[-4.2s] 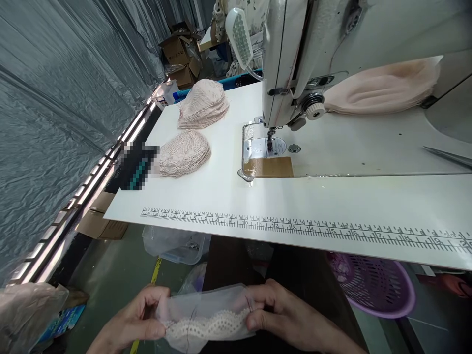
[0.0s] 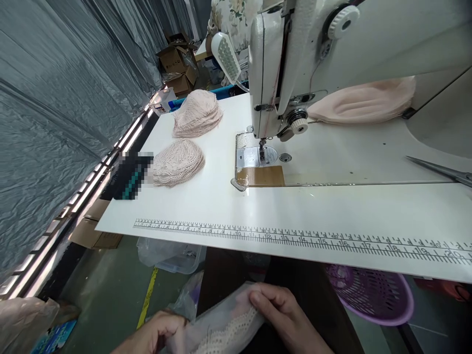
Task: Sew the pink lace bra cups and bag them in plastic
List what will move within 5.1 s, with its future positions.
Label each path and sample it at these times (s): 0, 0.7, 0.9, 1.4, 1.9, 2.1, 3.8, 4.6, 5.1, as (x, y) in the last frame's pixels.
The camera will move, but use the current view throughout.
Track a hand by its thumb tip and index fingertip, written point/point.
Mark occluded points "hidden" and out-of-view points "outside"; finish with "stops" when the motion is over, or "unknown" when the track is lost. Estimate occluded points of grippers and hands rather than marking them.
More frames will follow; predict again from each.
pink lace bra cup with sheer mesh lining: (220, 326) (208, 329) (208, 327) (212, 332) (221, 336) (224, 329) (286, 342) (240, 339) (241, 334)
left hand: outside (169, 338)/(159, 332) (172, 330)/(161, 328) (175, 331)/(164, 336) (182, 338)/(177, 347) (191, 340)/(192, 341) (267, 313)/(262, 308) (227, 347)/(241, 336) outside/(243, 335)
right hand: (249, 290)/(235, 302) (246, 338)/(229, 306) (238, 338)/(228, 293) (247, 333)/(229, 304) (255, 333)/(230, 322) (260, 316)/(237, 308) outside/(289, 347) outside/(245, 338) outside

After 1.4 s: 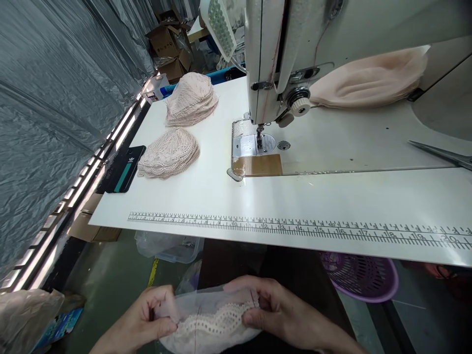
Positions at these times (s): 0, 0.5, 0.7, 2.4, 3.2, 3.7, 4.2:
pink lace bra cup with sheer mesh lining: (209, 320) (217, 323) (221, 317) (281, 326) (236, 325) (237, 320) (243, 325)
left hand: (173, 319)/(162, 324) (180, 326)/(176, 334) (188, 327)/(190, 328) (263, 299)/(258, 295) (223, 333)/(238, 321) (230, 346)/(239, 321) outside/(242, 330)
right hand: (243, 320)/(225, 293) (250, 320)/(226, 310) (255, 304)/(233, 297) outside/(283, 331) outside/(241, 323) (252, 347)/(260, 340) outside/(259, 340)

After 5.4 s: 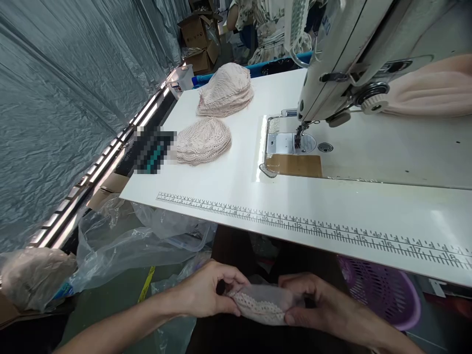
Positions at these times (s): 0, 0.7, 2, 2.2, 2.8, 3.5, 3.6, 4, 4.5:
pink lace bra cup with sheer mesh lining: (262, 304) (263, 306) (262, 310) (260, 310) (262, 315) (255, 306) (252, 299) (238, 304) (243, 299)
left hand: (245, 318)/(252, 297) (247, 322)/(245, 318) (254, 323)/(250, 317) (254, 320)/(247, 315) (258, 322)/(249, 315) (259, 306)/(242, 300) (260, 300)/(238, 293) (260, 300)/(243, 301) (245, 282)/(238, 289)
right hand: (281, 320)/(293, 325) (279, 327)/(285, 330) (285, 330)/(285, 326) (285, 337)/(283, 328) (280, 313)/(286, 326) (283, 284)/(272, 296) (288, 282)/(274, 287) (273, 293)/(263, 270) (267, 303)/(270, 310)

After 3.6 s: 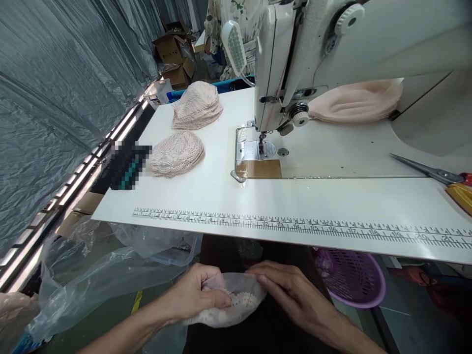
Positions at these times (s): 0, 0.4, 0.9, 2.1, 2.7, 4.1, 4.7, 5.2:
pink lace bra cup with sheer mesh lining: (229, 301) (217, 309) (222, 304) (267, 198) (268, 203) (274, 204) (271, 203) (270, 204)
left hand: (236, 301)/(218, 299) (236, 300)/(222, 305) (222, 285)/(217, 295) (258, 217)/(254, 227) (258, 234)/(267, 235) (263, 225)/(271, 225) (266, 223)/(270, 229) (260, 229)/(270, 229)
right hand: (259, 278)/(249, 285) (248, 291)/(239, 271) (245, 302)/(247, 308) (306, 213)/(300, 220) (291, 206)/(301, 221) (291, 256)/(267, 243) unknown

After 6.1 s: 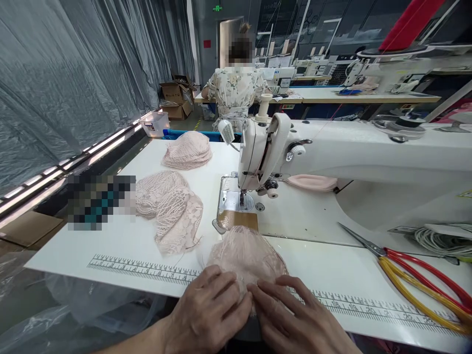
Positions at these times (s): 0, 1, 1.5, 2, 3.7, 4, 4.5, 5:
pink lace bra cup with sheer mesh lining: (245, 264) (235, 227) (238, 198) (237, 197) (232, 184) (223, 187) (216, 191) (199, 305)
right hand: (270, 308)/(260, 321) (244, 255)/(241, 224) unknown

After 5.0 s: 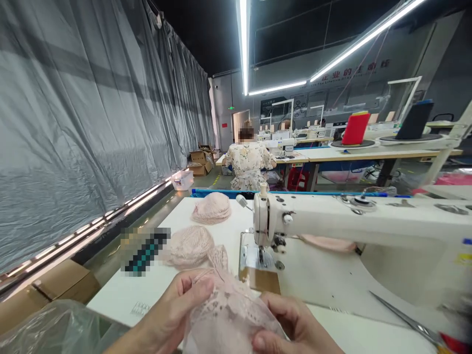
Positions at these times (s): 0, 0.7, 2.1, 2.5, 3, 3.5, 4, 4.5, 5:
pink lace bra cup with sheer mesh lining: (230, 321) outside outside outside outside outside outside outside outside
left hand: (217, 285)/(223, 300) outside outside outside outside outside outside outside outside
right hand: (254, 350)/outside outside outside outside outside outside outside outside outside

